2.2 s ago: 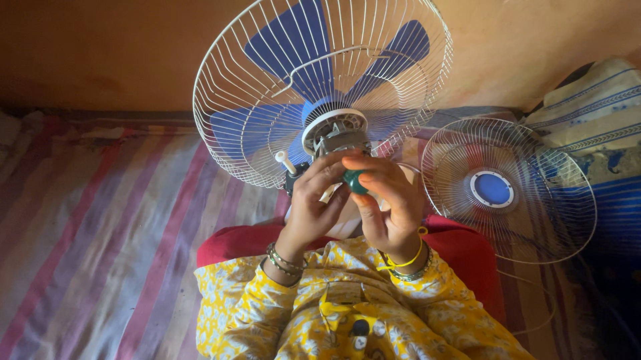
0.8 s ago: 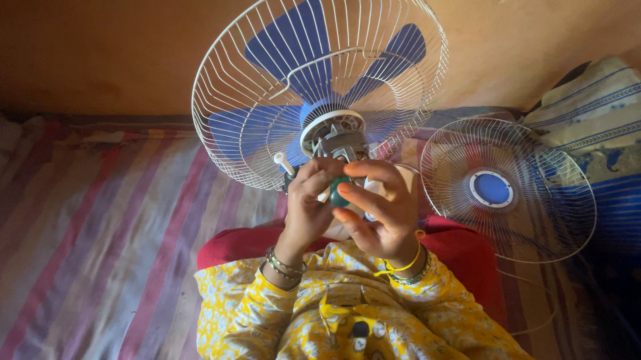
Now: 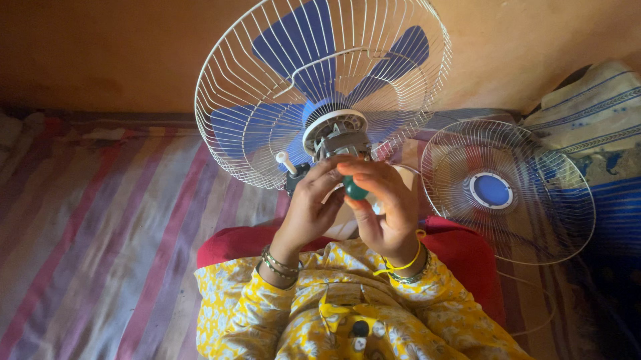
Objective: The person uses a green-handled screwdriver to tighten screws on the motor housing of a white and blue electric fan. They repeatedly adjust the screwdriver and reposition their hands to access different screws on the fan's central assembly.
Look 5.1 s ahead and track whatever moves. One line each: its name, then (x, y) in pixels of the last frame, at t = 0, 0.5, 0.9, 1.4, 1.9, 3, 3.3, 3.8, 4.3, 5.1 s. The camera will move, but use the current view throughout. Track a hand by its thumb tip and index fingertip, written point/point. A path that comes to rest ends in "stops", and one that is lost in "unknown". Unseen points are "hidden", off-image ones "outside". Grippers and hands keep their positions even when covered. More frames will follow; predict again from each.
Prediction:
green-handled screwdriver: (354, 185) (349, 193) (346, 186) (339, 190) (349, 184) (304, 203) (406, 158) (366, 173) (344, 181) (372, 185)
left hand: (344, 193)/(352, 169) (345, 194)/(352, 170) (346, 192)/(348, 167) (347, 192)/(349, 168) (343, 193)/(353, 160) (323, 186)/(320, 172) (317, 183)/(313, 171) (340, 189)/(337, 180) (343, 200)/(337, 182) (340, 196)/(326, 172)
right hand: (345, 194)/(356, 176) (339, 198)/(343, 182) (334, 205)/(338, 190) (333, 210)/(353, 186) (349, 195)/(354, 178) (304, 209)/(298, 195) (402, 165)/(426, 147) (356, 176)/(372, 156) (328, 183)/(329, 170) (365, 192)/(381, 170)

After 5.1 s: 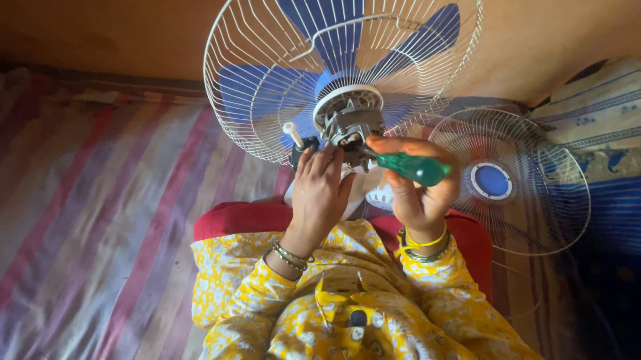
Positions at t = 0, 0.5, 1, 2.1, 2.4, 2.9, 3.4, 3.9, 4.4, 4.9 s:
green-handled screwdriver: (398, 164) (396, 163) (370, 161) (392, 159) (373, 161) (447, 175) (400, 147) (420, 164) (318, 214) (418, 152)
white and blue electric fan: (346, 92) (346, 93) (343, 93) (345, 91) (340, 91) (343, 93) (346, 93) (359, 94) (381, 99) (367, 94)
left hand: (352, 176)/(340, 149) (352, 176)/(339, 148) (352, 177)/(339, 148) (352, 180)/(340, 150) (350, 180)/(340, 148) (350, 180)/(338, 150) (351, 162)/(337, 149) (330, 150)/(326, 148) (328, 158)/(323, 139) (324, 158)/(322, 142)
right hand: (390, 171)/(410, 149) (389, 169)/(401, 149) (355, 167)/(363, 146) (386, 164)/(403, 144) (359, 165)/(366, 148) (456, 189)/(489, 170) (391, 150)/(408, 130) (412, 180)/(436, 154) (323, 221)/(312, 204) (412, 162)/(428, 136)

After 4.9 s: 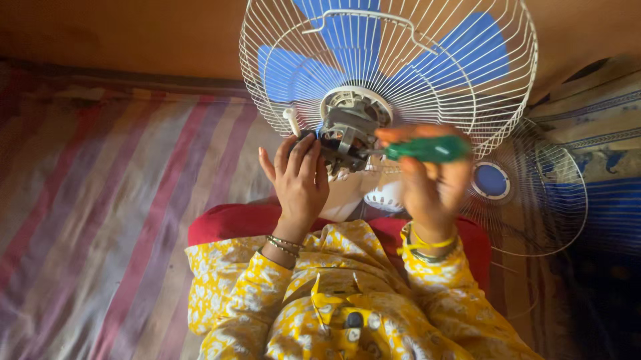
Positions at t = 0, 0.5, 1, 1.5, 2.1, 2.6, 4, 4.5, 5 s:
green-handled screwdriver: (411, 150) (388, 219) (352, 220) (443, 203) (367, 204) (380, 195) (393, 220) (333, 218) (321, 171)
white and blue electric fan: (362, 94) (360, 96) (361, 94) (361, 95) (358, 94) (357, 94) (359, 95) (370, 98) (375, 98)
right hand: (405, 160)/(421, 134) (362, 225)/(369, 206) (341, 224)/(344, 206) (446, 226)/(481, 205) (347, 206)/(359, 188) (359, 199)/(378, 179) (379, 224)/(387, 214) (319, 256)/(315, 262) (307, 193)/(292, 181)

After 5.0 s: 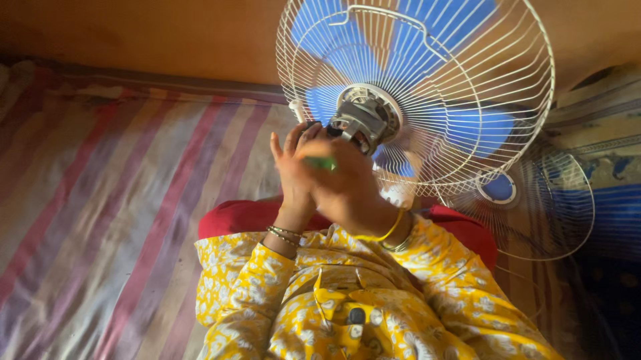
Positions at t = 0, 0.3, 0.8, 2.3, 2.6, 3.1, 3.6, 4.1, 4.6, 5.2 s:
green-handled screwdriver: (322, 162) (411, 135) (446, 154) (409, 157) (411, 157) (405, 142) (430, 146) (445, 188) (389, 178) (395, 177)
white and blue electric fan: (379, 95) (365, 90) (355, 87) (355, 88) (356, 87) (352, 87) (356, 90) (356, 86) (353, 86) (349, 87)
left hand: (324, 154)/(320, 129) (327, 156)/(328, 135) (328, 156)/(327, 136) (337, 156)/(328, 138) (336, 157)/(329, 138) (338, 157)/(333, 142) (337, 159)/(334, 145) (339, 158)/(335, 142) (345, 169)/(347, 155) (362, 185)/(361, 159)
right hand: (308, 184)/(295, 171) (411, 133)/(454, 116) (474, 160)/(518, 155) (404, 159)/(467, 149) (399, 159)/(465, 150) (410, 144)/(447, 126) (446, 147)/(481, 137) (452, 190)/(512, 192) (385, 197)/(416, 190) (395, 198)/(422, 185)

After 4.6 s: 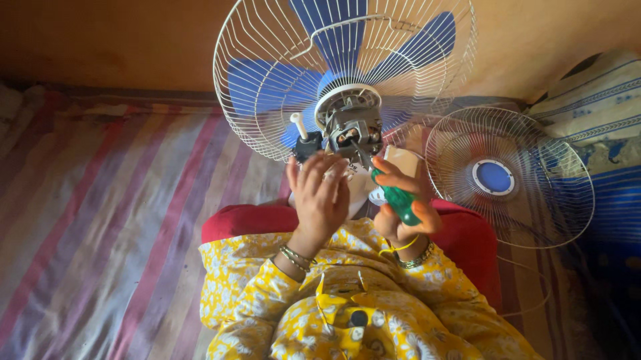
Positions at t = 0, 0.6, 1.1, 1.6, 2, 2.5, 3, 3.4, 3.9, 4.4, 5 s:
green-handled screwdriver: (389, 188) (394, 187) (394, 195) (392, 186) (375, 191) (391, 171) (395, 194) (387, 172) (400, 157) (377, 206) (396, 169)
left hand: (344, 177)/(345, 164) (363, 192)/(359, 167) (357, 186)/(346, 153) stops
right hand: (385, 207)/(417, 200) (396, 209)/(423, 195) (390, 215)/(414, 205) (390, 201)/(416, 188) (366, 210)/(385, 196) (392, 184)/(417, 166) (391, 214)/(420, 201) (383, 183)/(409, 163) (403, 165)/(428, 145) (368, 238)/(394, 230) (394, 181)/(421, 160)

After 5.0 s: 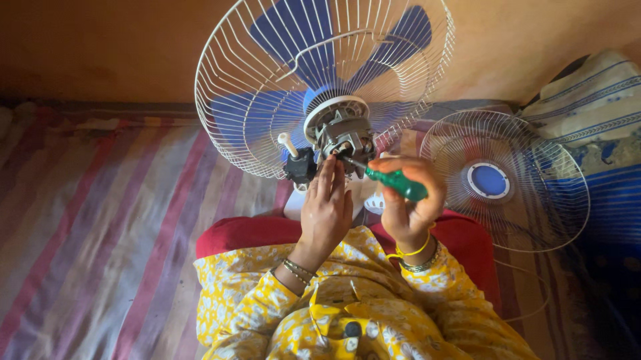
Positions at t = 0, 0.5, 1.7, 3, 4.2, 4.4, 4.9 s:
green-handled screwdriver: (386, 177) (384, 161) (380, 173) (387, 177) (386, 198) (369, 214) (381, 180)
white and blue electric fan: (332, 102) (332, 103) (332, 102) (333, 103) (340, 106) (332, 104) (345, 105)
right hand: (384, 189)/(410, 168) (382, 163)/(398, 142) (377, 183)/(398, 161) (394, 196)/(419, 173) (382, 209)/(413, 206) (363, 240)/(391, 251) (374, 182)/(400, 173)

